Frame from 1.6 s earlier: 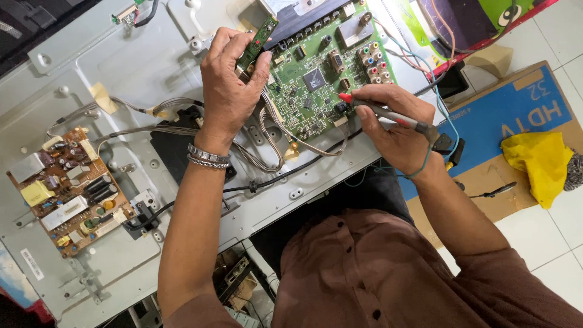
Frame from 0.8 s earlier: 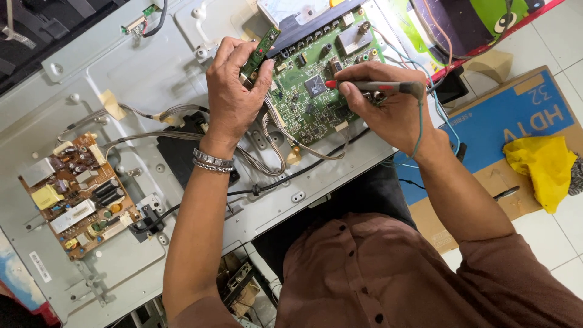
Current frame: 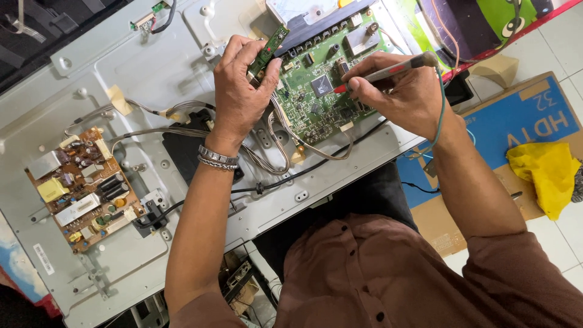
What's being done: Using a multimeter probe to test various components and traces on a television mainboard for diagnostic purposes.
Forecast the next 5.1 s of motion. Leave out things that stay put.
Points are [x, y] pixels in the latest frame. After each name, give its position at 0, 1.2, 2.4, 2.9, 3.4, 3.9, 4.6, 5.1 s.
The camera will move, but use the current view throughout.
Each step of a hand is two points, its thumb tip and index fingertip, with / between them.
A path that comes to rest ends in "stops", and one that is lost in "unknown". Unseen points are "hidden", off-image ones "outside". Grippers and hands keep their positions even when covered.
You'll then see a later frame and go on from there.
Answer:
red-tipped grey multimeter probe: [384, 73] [391, 76] [386, 64] [384, 63] [390, 60] [392, 64] [384, 62] [415, 112]
right hand: [352, 86]/[345, 80] [362, 92]/[356, 74] [355, 84]/[351, 74] [354, 83]/[351, 74] [362, 80]/[357, 72] [363, 86]/[357, 72] [352, 81]/[351, 73] [388, 104]/[377, 94]

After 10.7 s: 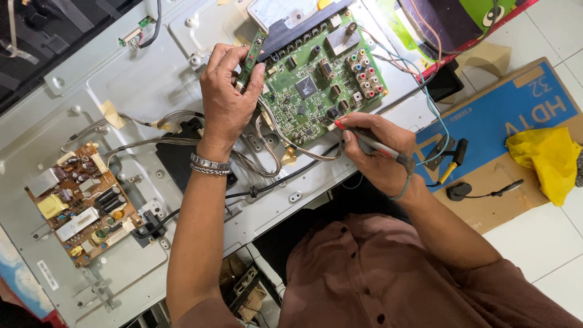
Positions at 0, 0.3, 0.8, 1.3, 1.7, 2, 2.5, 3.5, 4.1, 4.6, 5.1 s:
red-tipped grey multimeter probe: [373, 142] [373, 142] [373, 142] [374, 141] [373, 142] [373, 141] [373, 141] [373, 141] [318, 131] [312, 132] [317, 132]
right hand: [347, 132]/[343, 123] [347, 132]/[343, 123] [347, 131]/[343, 122] [349, 129]/[343, 122] [348, 129]/[343, 122] [349, 129]/[343, 122] [348, 129]/[343, 122] [349, 130]/[343, 121] [295, 147]/[290, 98] [287, 150]/[287, 98] [296, 144]/[290, 100]

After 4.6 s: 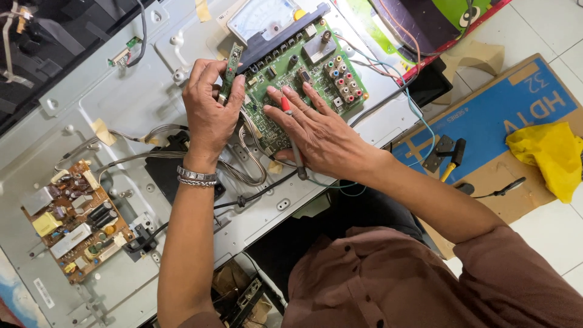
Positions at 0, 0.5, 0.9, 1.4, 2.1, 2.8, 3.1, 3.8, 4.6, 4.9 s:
red-tipped grey multimeter probe: [294, 138] [299, 137] [354, 119] [343, 120] [336, 160] [320, 152] [305, 152] [304, 146] [299, 135] [300, 136]
right hand: [272, 157]/[266, 106] [279, 150]/[269, 108] [344, 111]/[331, 95] [331, 118]/[316, 93] [327, 165]/[301, 146] [304, 153]/[288, 138] [291, 158]/[274, 139] [289, 149]/[269, 130] [285, 137]/[268, 115] [285, 144]/[270, 106]

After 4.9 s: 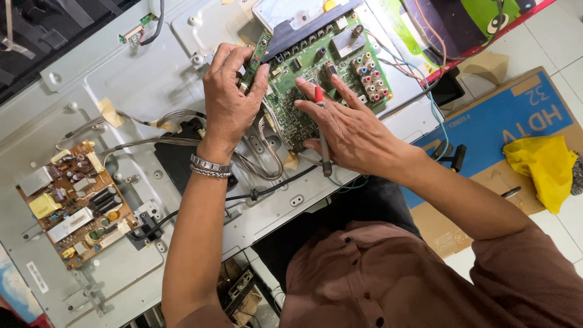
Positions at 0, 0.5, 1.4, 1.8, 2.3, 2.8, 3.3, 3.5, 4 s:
red-tipped grey multimeter probe: [322, 132] [324, 129] [325, 128] [384, 70] [363, 64] [366, 62] [371, 60] [374, 59] [386, 104]
right hand: [305, 140]/[297, 99] [309, 132]/[299, 99] [309, 131]/[299, 99] [367, 66]/[338, 49] [337, 73]/[333, 64] [339, 68]/[337, 62] [342, 63]/[343, 61] [345, 58]/[347, 60] [359, 102]/[353, 85]

